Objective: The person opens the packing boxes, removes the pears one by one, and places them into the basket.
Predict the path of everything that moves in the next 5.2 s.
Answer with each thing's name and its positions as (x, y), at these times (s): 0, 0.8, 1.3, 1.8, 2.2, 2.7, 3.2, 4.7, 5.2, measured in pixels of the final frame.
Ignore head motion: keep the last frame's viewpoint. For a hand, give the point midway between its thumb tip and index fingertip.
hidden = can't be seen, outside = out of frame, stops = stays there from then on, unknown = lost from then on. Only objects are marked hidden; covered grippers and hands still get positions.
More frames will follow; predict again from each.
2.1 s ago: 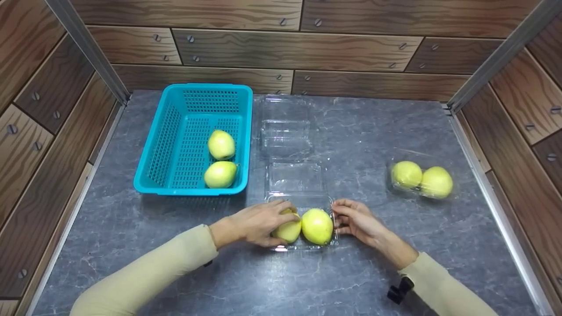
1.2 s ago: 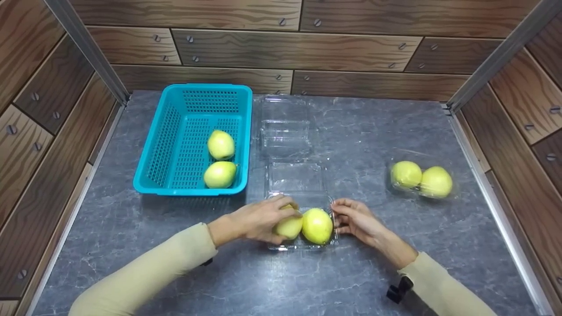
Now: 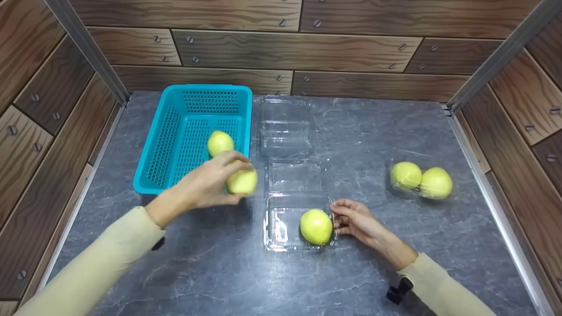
yellow-green pear: (242, 181) (198, 162) (189, 169) (191, 173) (193, 174) (184, 175) (175, 177) stops
left hand: (257, 187) (214, 166) (206, 171) (208, 176) (213, 174) (234, 165) (275, 183) (326, 236) (329, 236)

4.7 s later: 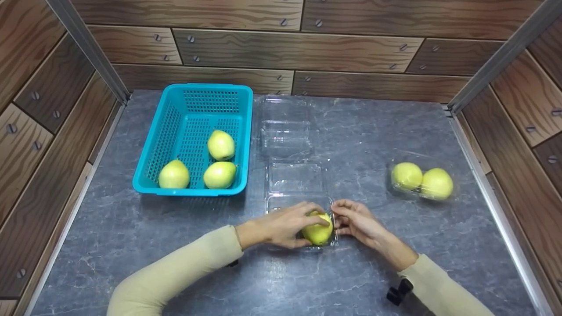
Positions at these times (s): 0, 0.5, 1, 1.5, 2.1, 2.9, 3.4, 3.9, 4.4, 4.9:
yellow-green pear: (318, 227) (318, 227) (317, 226) (310, 220) (299, 203) (233, 156) (210, 147) (199, 152) (202, 157) (203, 159)
left hand: (327, 236) (329, 237) (328, 236) (321, 231) (309, 214) (249, 167) (227, 156) (216, 159) (218, 164) (219, 166)

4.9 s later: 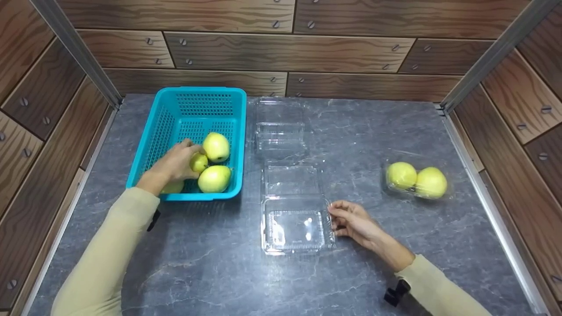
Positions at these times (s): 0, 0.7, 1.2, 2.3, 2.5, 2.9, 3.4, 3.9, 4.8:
open clear plastic clamshell box: (294, 206) (294, 206) (294, 206) (297, 205) (297, 205) (298, 205) (301, 204) (310, 202) (325, 198)
left hand: (214, 169) (214, 162) (238, 165) (283, 240) (285, 247) (283, 251) (285, 250) (292, 248) (307, 240)
right hand: (335, 214) (334, 213) (335, 213) (337, 213) (337, 212) (338, 212) (341, 210) (350, 209) (364, 200)

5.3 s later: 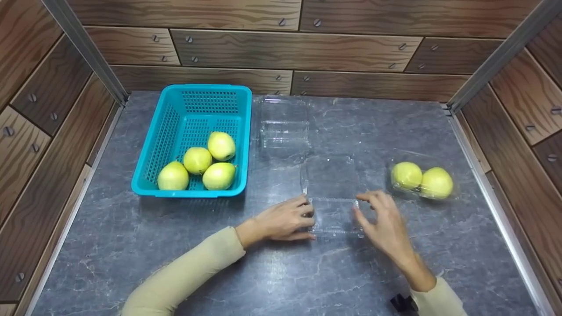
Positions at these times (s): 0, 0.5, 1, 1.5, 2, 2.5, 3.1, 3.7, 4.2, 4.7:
open clear plastic clamshell box: (336, 195) (339, 189) (342, 186) (344, 182) (345, 177) (347, 168) (346, 155) (345, 144) (344, 135) (343, 129)
left hand: (318, 235) (321, 230) (325, 228) (331, 224) (334, 217) (337, 206) (340, 190) (340, 177) (338, 166) (336, 158)
right hand: (361, 206) (342, 226) (341, 230) (345, 227) (348, 219) (351, 208) (353, 193) (354, 180) (353, 169) (351, 161)

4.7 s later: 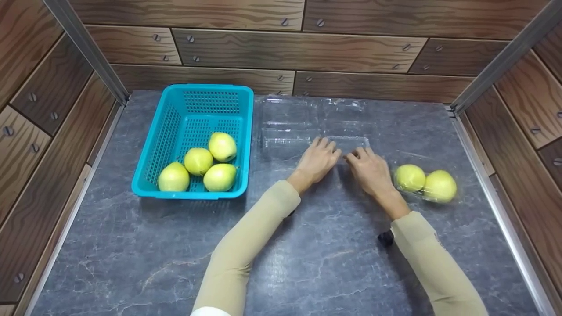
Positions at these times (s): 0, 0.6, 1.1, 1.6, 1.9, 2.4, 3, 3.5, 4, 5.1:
closed clear box with two pears: (425, 182) (425, 182) (425, 182) (425, 182) (425, 182) (424, 182) (422, 182) (415, 186) (406, 191) (382, 199)
left hand: (339, 160) (338, 156) (349, 165) (379, 184) (395, 187) (403, 191) (406, 192) (398, 198) (387, 204) (364, 218)
right hand: (354, 163) (353, 159) (364, 165) (402, 172) (424, 174) (437, 175) (432, 179) (425, 184) (417, 193) (396, 205)

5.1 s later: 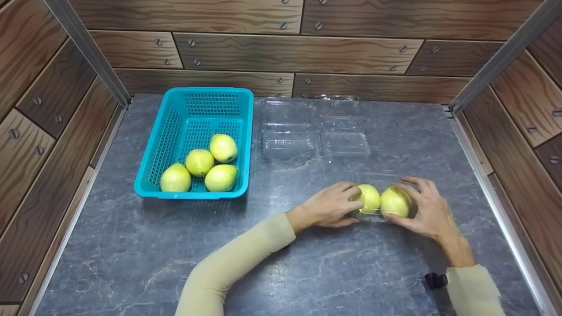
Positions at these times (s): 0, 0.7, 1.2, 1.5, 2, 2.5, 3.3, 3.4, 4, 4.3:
closed clear box with two pears: (381, 198) (365, 202) (354, 204) (347, 205) (335, 206) (323, 207) (308, 207) stops
left hand: (363, 217) (347, 221) (336, 223) (329, 224) (318, 225) (305, 227) (285, 225) (284, 224) (285, 220) (283, 214)
right hand: (395, 204) (381, 208) (370, 210) (364, 211) (352, 212) (342, 214) (330, 218) (329, 218) (336, 217) (343, 213)

